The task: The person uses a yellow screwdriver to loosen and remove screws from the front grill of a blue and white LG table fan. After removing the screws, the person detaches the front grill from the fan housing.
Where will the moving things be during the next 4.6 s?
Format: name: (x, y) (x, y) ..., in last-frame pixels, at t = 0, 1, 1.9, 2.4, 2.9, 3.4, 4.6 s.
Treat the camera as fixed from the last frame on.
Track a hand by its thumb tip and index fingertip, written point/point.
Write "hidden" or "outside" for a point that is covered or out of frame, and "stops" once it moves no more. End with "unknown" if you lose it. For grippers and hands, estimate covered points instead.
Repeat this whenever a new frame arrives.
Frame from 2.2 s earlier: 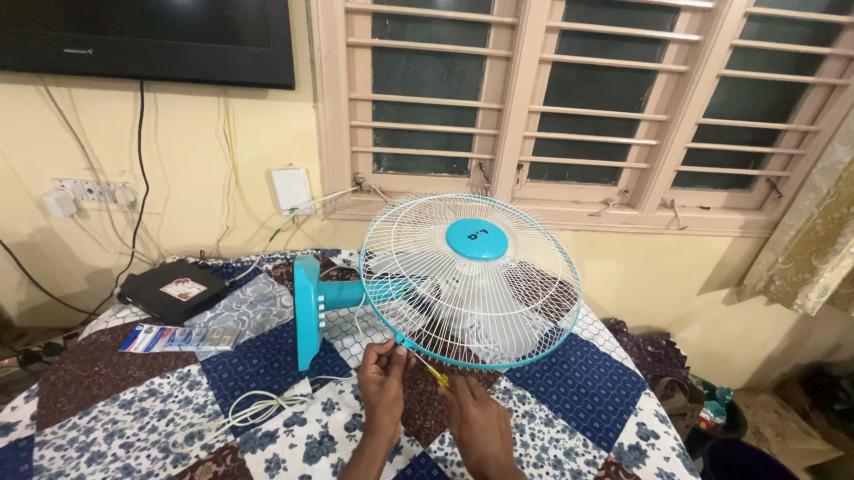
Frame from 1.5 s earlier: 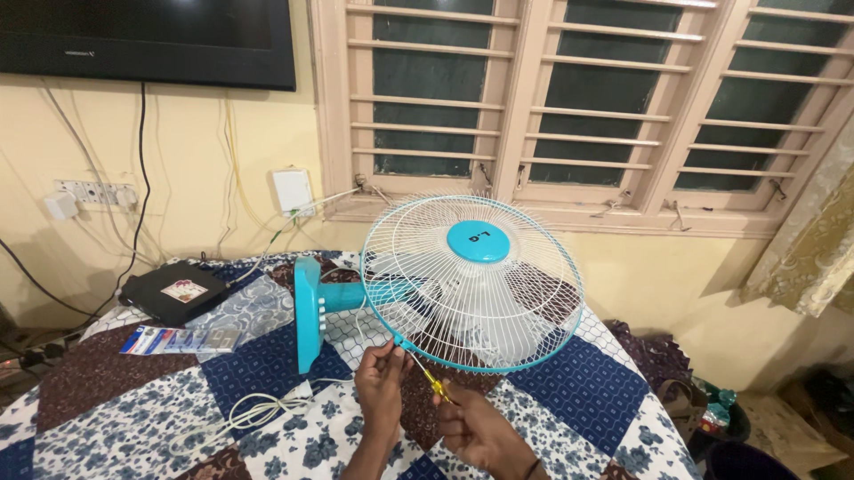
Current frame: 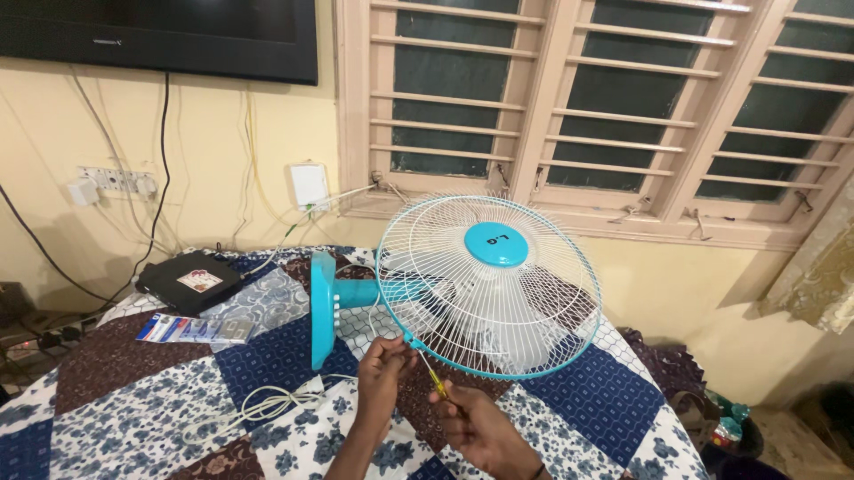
yellow screwdriver: (436, 381) (459, 377) (452, 372) (446, 368) (444, 375) (441, 382) (442, 361)
left hand: (400, 353)/(406, 345) (422, 351)/(417, 341) (420, 335)/(412, 340) (416, 338)/(416, 336) (413, 342)/(413, 342) (415, 341)/(412, 342) (410, 330)/(403, 323)
right hand: (450, 384)/(435, 399) (463, 385)/(464, 379) (459, 382)/(461, 366) (455, 383)/(458, 376) (450, 380)/(449, 389) (454, 382)/(439, 393) (452, 381)/(452, 363)

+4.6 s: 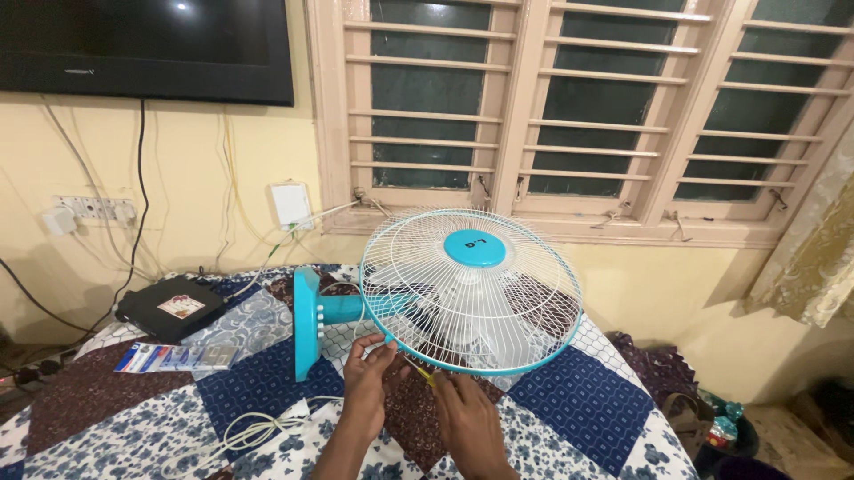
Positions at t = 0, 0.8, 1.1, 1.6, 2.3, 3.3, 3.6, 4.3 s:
left hand: (392, 345)/(385, 338) (391, 346)/(388, 348) (392, 349)/(387, 352) (391, 350)/(385, 349) (376, 342)/(385, 345) (383, 345)/(385, 346) (382, 345)/(383, 348) (402, 362)/(385, 343)
right hand: (436, 396)/(436, 377) (435, 392)/(433, 371) (431, 389)/(428, 387) (434, 389)/(415, 398) (431, 403)/(433, 385) (433, 397)/(433, 374) stops

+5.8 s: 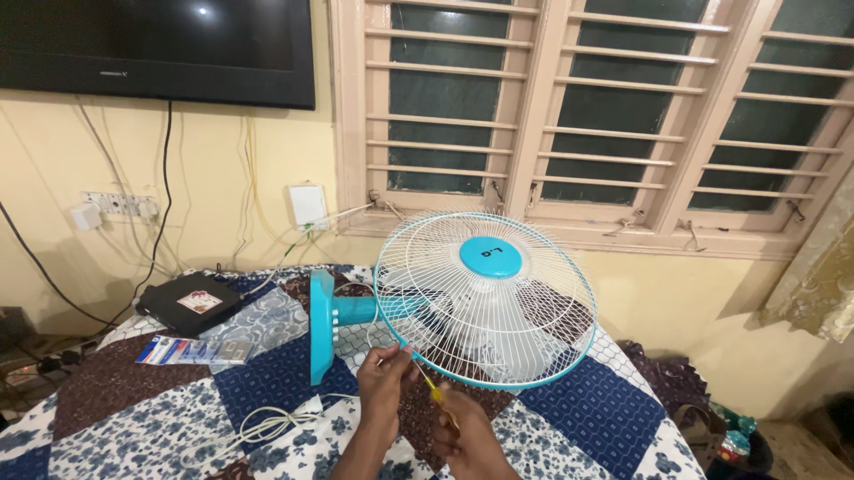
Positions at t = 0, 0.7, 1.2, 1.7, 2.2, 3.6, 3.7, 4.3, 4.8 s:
right hand: (445, 391)/(442, 404) (446, 398)/(451, 393) (443, 398)/(434, 416) (439, 404)/(441, 405) (441, 400)/(448, 391) (440, 406)/(445, 408) (442, 406)/(448, 408) (455, 400)/(458, 387) (451, 405)/(460, 390)

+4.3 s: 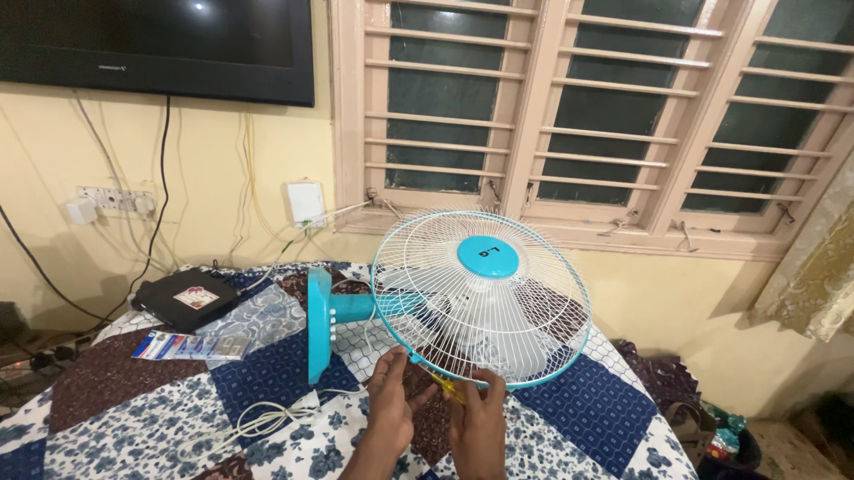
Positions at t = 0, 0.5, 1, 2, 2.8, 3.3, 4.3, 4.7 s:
left hand: (403, 354)/(407, 352) (403, 357)/(405, 354) (404, 355)/(406, 352) (404, 357)/(405, 358) (414, 368)/(405, 362) (414, 362)/(407, 362) (401, 366)/(407, 363) (403, 368)/(405, 370)
right hand: (453, 398)/(456, 385) (450, 403)/(458, 388) (458, 407)/(457, 389) (457, 402)/(460, 387) (448, 402)/(455, 388) (444, 405)/(451, 394) stops

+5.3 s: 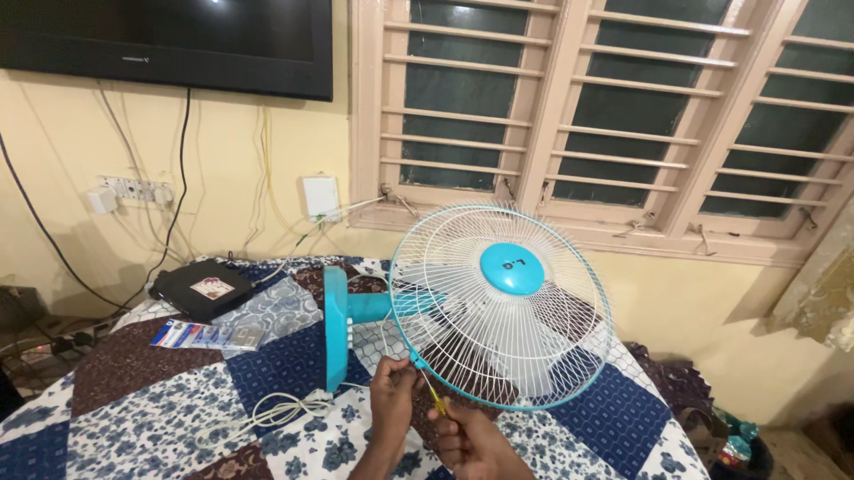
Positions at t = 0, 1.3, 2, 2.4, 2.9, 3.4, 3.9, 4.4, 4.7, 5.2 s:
yellow screwdriver: (438, 403) (449, 370) (445, 385) (444, 388) (460, 410) (565, 450) (612, 401) (623, 390) (615, 386) (571, 412)
left hand: (413, 368)/(413, 369) (420, 335)/(416, 351) (420, 338)/(415, 356) (429, 342)/(419, 356) (425, 339)/(417, 354) (424, 339)/(415, 350) (423, 346)/(417, 360) (401, 335)/(393, 347) (400, 328)/(390, 340) (396, 314)/(387, 326)
right hand: (446, 399)/(438, 419) (457, 380)/(459, 377) (454, 381)/(444, 396) (444, 400)/(448, 401) (459, 424)/(462, 422) (553, 441)/(557, 442) (603, 376)/(591, 388) (585, 372)/(593, 387) (579, 373)/(588, 381) (547, 408)/(546, 417)

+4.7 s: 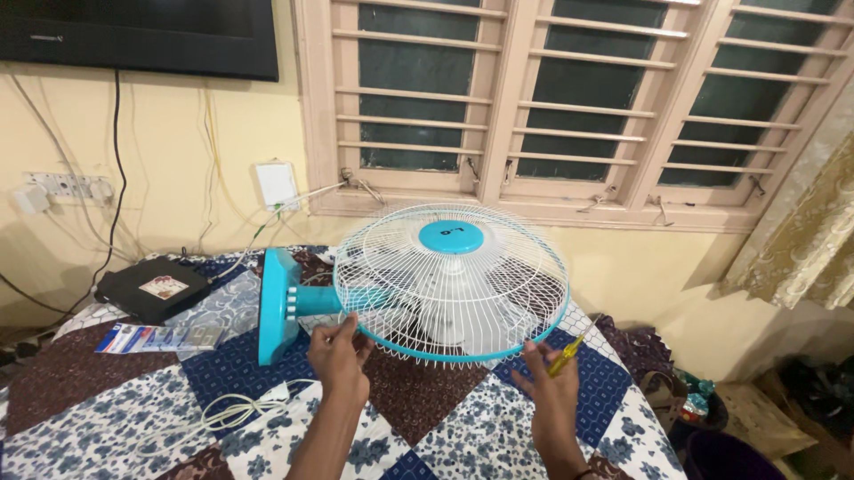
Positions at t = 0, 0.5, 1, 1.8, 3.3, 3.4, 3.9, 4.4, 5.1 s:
yellow screwdriver: (566, 356) (528, 385) (534, 365) (421, 394) (397, 379) (396, 379) (396, 377) (391, 374) (403, 384)
left hand: (353, 317)/(343, 330) (349, 303)/(340, 316) (367, 329)/(363, 344) (365, 331)/(362, 349) stops
right hand: (532, 347)/(540, 354) (504, 384)/(504, 393) (505, 358)/(513, 364) (423, 411)/(427, 397) (403, 394)/(399, 365) (402, 393)/(398, 365) (404, 393)/(398, 364) (403, 378)/(392, 367) (417, 383)/(396, 386)

